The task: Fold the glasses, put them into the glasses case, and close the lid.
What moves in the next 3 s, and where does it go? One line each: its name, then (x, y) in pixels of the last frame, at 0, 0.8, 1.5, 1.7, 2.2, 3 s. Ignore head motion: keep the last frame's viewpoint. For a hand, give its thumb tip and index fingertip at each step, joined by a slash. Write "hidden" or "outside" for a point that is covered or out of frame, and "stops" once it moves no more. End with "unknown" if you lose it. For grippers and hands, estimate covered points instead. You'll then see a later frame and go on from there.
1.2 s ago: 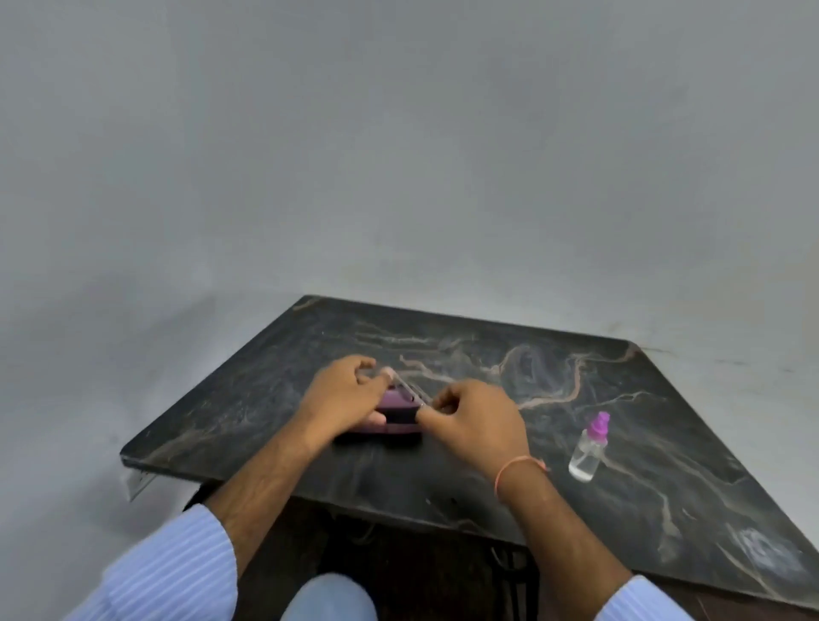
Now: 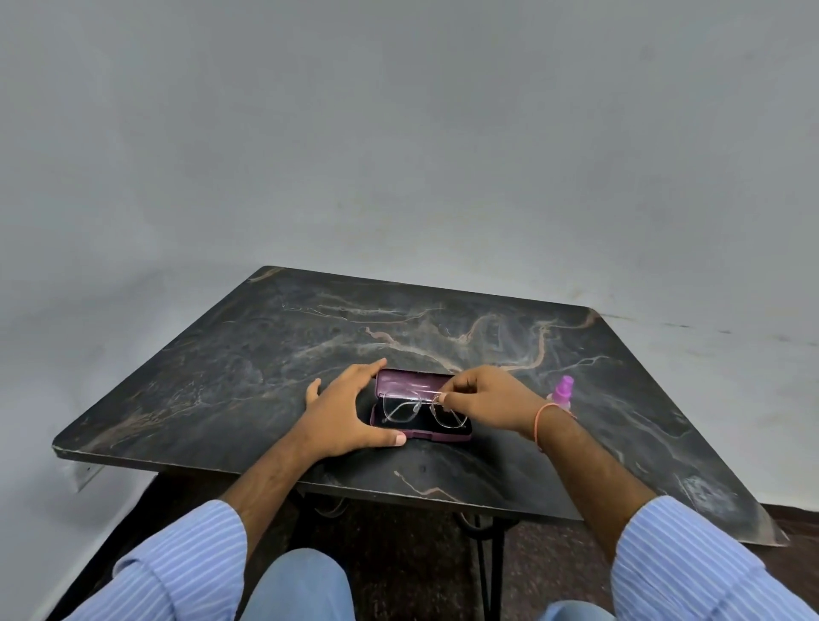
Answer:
purple glasses case: (421, 407) (420, 406) (423, 414) (422, 414) (426, 416) (468, 422)
left hand: (407, 437)/(384, 356) (408, 438)/(388, 359) (400, 432)/(393, 405) (400, 434)/(397, 412) (398, 428)/(400, 416) (435, 440)/(431, 390)
right hand: (441, 394)/(440, 406) (445, 405)/(424, 391) (445, 419)/(442, 383) (444, 424)/(434, 398) (444, 434)/(440, 401) (484, 445)/(506, 387)

